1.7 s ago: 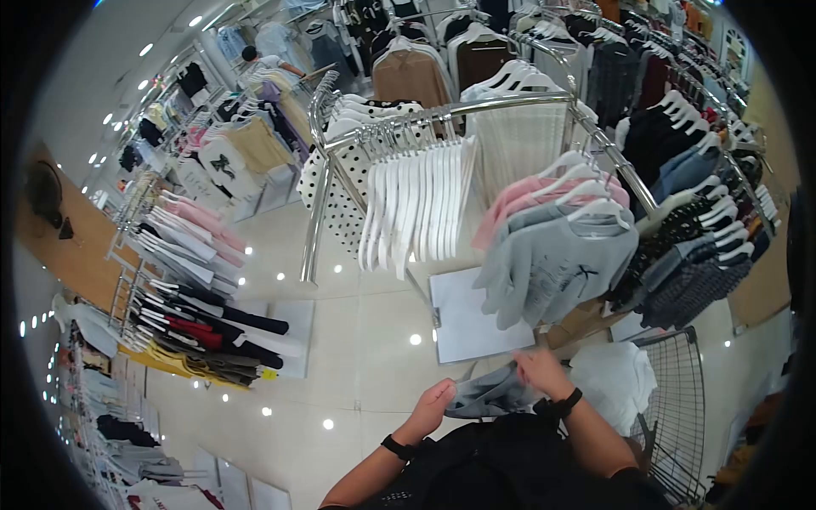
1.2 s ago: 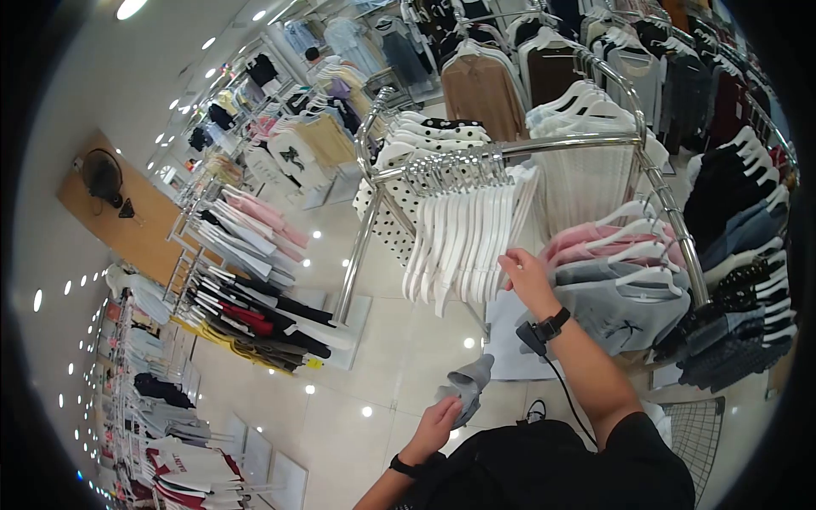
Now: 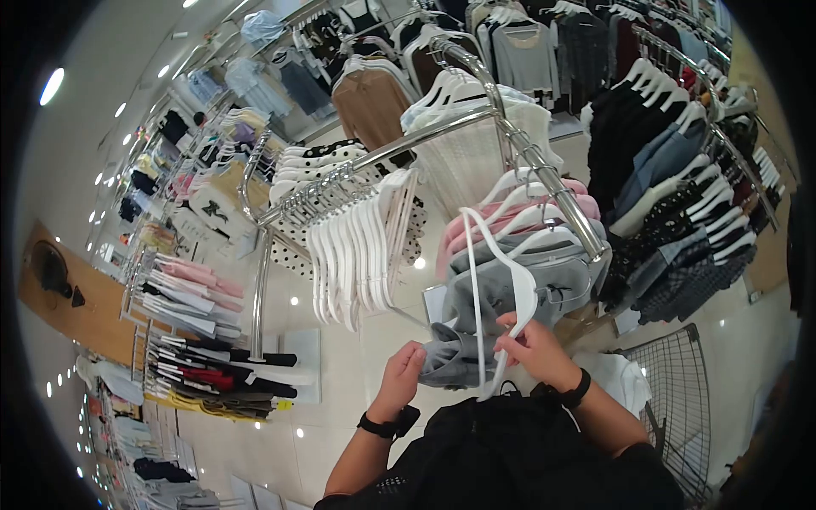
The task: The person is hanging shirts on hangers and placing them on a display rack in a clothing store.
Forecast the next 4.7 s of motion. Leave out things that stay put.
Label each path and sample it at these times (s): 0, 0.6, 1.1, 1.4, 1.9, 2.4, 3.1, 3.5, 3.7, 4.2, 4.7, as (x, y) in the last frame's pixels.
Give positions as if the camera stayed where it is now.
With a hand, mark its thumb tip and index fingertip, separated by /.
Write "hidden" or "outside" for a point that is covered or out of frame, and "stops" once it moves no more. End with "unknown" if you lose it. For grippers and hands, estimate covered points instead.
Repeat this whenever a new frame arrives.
gray long-sleeve shirt with bow print: (455, 358) (443, 377) (451, 420) (461, 418) (499, 395) (578, 420) (523, 439) (507, 414) (513, 413) (505, 399) (506, 375)
white hanger: (520, 291) (503, 349) (503, 401) (533, 414) (672, 408) (685, 371) (692, 390) (592, 386) (600, 372) (549, 378) (518, 340)
left hand: (421, 347)/(426, 356) (415, 379)/(420, 384) (428, 407)/(432, 410) (442, 409)/(445, 411) (499, 399)/(497, 406) (600, 422)/(592, 426) (564, 437)/(550, 443) (488, 410)/(484, 419) (489, 404)/(488, 412) (485, 386)/(481, 388) (458, 381)/(460, 368)
right hand: (501, 340)/(499, 324) (493, 386)/(509, 335) (501, 432)/(504, 407) (537, 429)/(538, 419) (673, 415)/(674, 409) (714, 366)/(694, 387) (709, 366)/(687, 398) (616, 368)/(594, 381) (620, 358)/(598, 373) (554, 374)/(550, 375) (512, 321)/(528, 331)

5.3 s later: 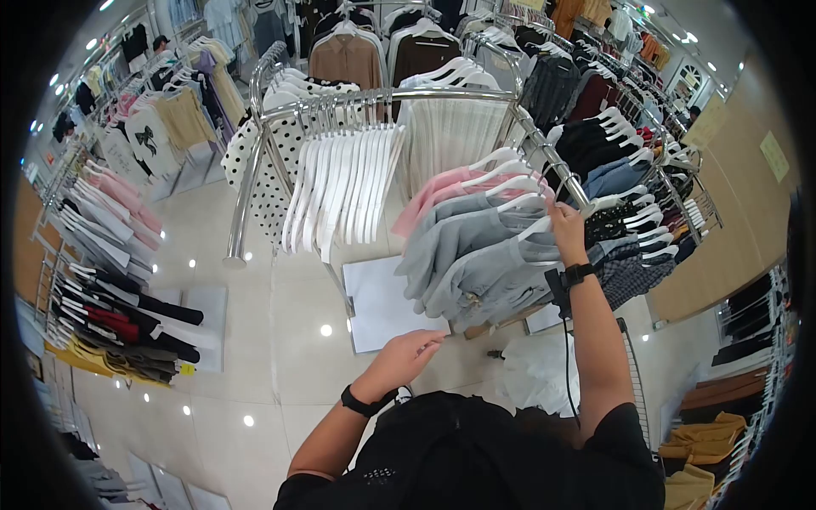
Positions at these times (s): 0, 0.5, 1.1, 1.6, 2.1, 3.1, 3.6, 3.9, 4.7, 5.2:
white long-sleeve shirt with pink print: hidden hidden hidden hidden hidden (533, 359) (550, 358) (524, 356) (386, 405) (378, 386)
left hand: (435, 342)/(441, 328) (252, 259)/(254, 241) (246, 225)/(231, 207) (236, 220)/(226, 198) (242, 225)/(228, 205) (241, 223)/(227, 202) (243, 225)/(229, 202) (246, 228)/(233, 207) (383, 401)/(383, 386) (348, 370)/(351, 369)
right hand: (549, 197)/(549, 213) (554, 310)/(572, 293) (562, 366)/(580, 353) (557, 364)/(573, 351) (543, 363)/(558, 350) (551, 360)/(561, 357) (581, 358)/(577, 360) (543, 350)/(540, 348) (404, 394)/(403, 387) (407, 378)/(404, 372)

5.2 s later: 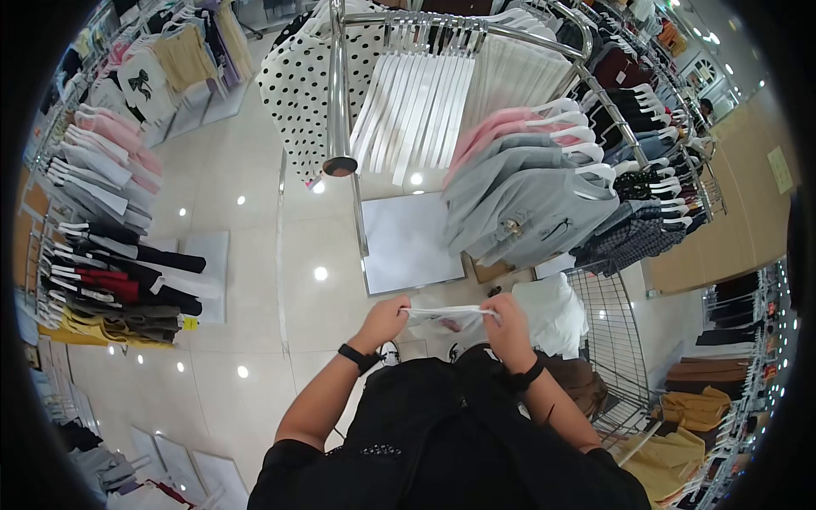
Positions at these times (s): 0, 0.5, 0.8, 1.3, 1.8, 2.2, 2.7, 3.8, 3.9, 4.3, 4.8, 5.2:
white long-sleeve shirt with pink print: (445, 323) (422, 301) (426, 298) (479, 292) (549, 298) (546, 295) (550, 299) (546, 299) (546, 297) (538, 283) (525, 255) (475, 250)
left hand: (403, 308)/(406, 306) (401, 298)/(396, 308) (402, 308)/(400, 317) (425, 306)/(426, 314) (413, 323)/(412, 326) (427, 314)/(427, 315) (438, 308)/(435, 310) (443, 324)/(441, 328) (449, 324)/(447, 329) (524, 297)/(524, 284) (523, 277)/(514, 281) (425, 250)/(412, 255)
right hand: (485, 311)/(483, 305) (483, 293)/(485, 288) (474, 279)/(475, 275) (526, 268)/(517, 263) (577, 280)/(575, 280) (574, 283)/(572, 285) (574, 284)/(572, 285) (574, 286)/(572, 287) (574, 286)/(572, 286) (546, 284)/(544, 280) (549, 256)/(543, 250) (507, 201)/(505, 202)

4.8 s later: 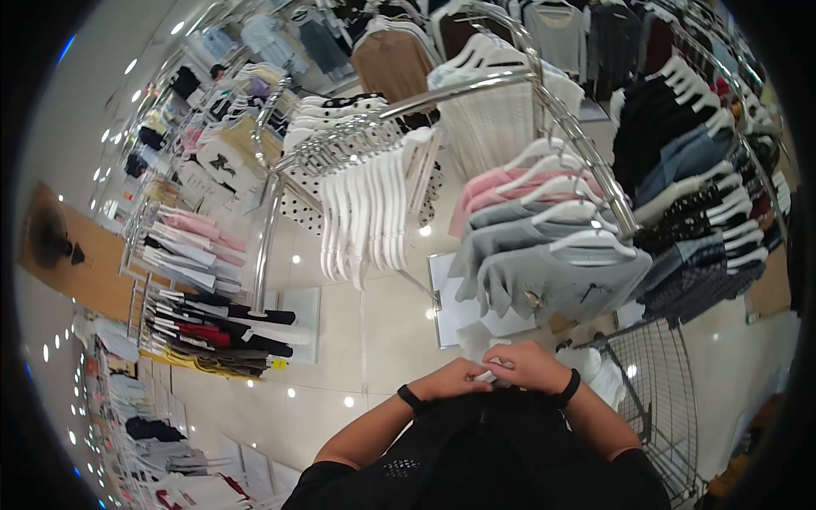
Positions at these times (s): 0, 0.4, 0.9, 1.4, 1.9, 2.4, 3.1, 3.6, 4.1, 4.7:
white long-sleeve shirt with pink print: (482, 357) (431, 348) (401, 284) (382, 289) (413, 314) (447, 368) (390, 396) (383, 400) (387, 394) (419, 373)
white hanger: (420, 159) (420, 159) (416, 181) (415, 201) (433, 213) (467, 309) (422, 355) (404, 365) (423, 361) (484, 361)
left hand: (486, 376)/(485, 377) (402, 340)/(393, 343) (367, 303)/(366, 303) (355, 315)/(356, 312) (393, 327)/(394, 325) (424, 363)/(420, 364) (371, 376)/(372, 374) (367, 381)/(366, 379) (367, 367)/(365, 365) (422, 363)/(415, 368)
right hand: (493, 366)/(489, 358) (451, 305)/(455, 303) (406, 214)/(412, 220) (409, 225)/(408, 231) (426, 253)/(425, 256) (466, 364)/(468, 367) (419, 394)/(424, 397) (403, 403)/(409, 400) (421, 401)/(424, 401) (474, 384)/(487, 360)

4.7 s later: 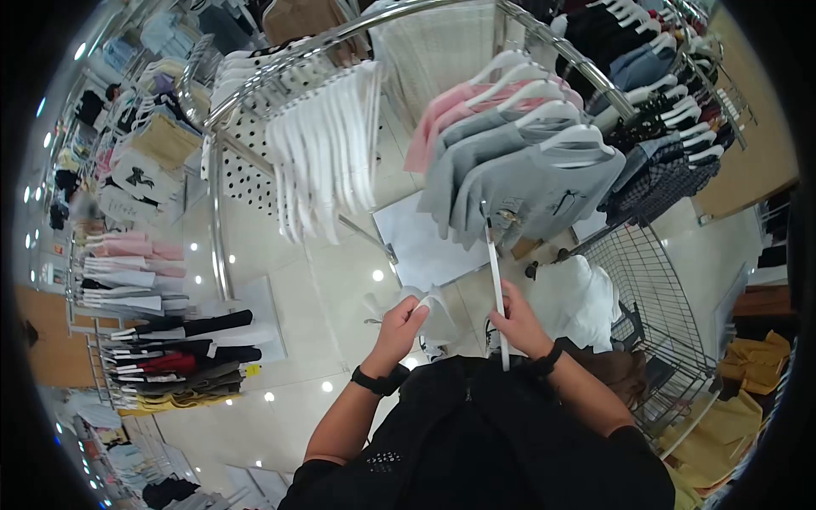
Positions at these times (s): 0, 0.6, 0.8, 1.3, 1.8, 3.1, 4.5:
white long-sleeve shirt with pink print: (427, 319) (471, 330) (477, 326) (446, 290) (429, 294) (449, 315) (551, 217)
white hanger: (496, 280) (536, 269) (555, 279) (585, 247) (586, 265) (470, 323) (594, 154)
left hand: (427, 306)/(420, 316) (469, 337)/(463, 334) (471, 339)/(465, 339) (456, 283)/(467, 282) (393, 292)/(408, 285) (398, 334)/(394, 320) (423, 361)/(420, 361)
right hand: (490, 310)/(494, 281) (543, 263)/(560, 247) (549, 280)/(541, 259) (607, 230)/(586, 244) (598, 225)/(578, 251) (469, 308)/(472, 317) (589, 131)/(593, 139)

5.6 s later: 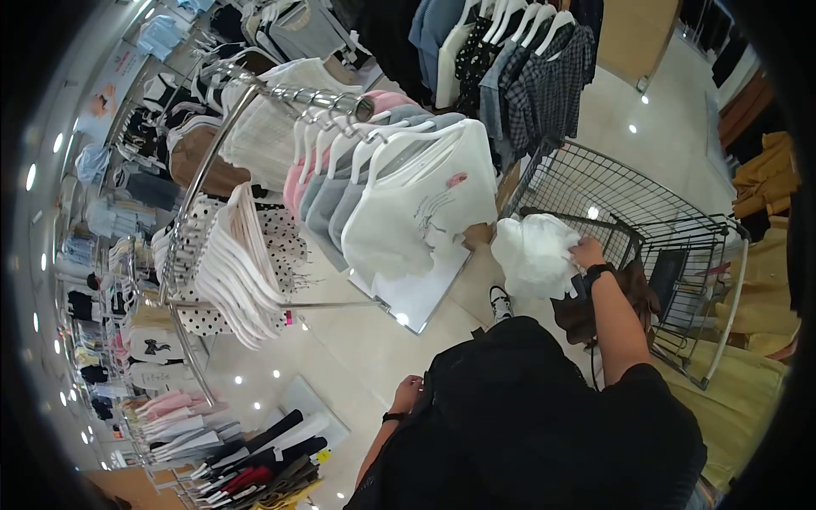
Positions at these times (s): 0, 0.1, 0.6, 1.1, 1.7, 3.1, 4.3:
white long-sleeve shirt with pink print: (542, 249) (545, 250) (514, 331) (497, 402) (607, 365) (418, 448) (326, 390)
left hand: (421, 376)/(423, 376) (420, 383)/(423, 382) (439, 386)/(443, 377) (469, 380)/(467, 372) (600, 384)/(607, 364) (377, 433)/(375, 430) (312, 383)/(296, 377)
right hand: (569, 244)/(581, 234) (574, 237)/(580, 230) (505, 359)/(501, 354) (512, 411)/(511, 406) (598, 435)/(591, 432) (429, 443)/(419, 440) (323, 391)/(340, 390)

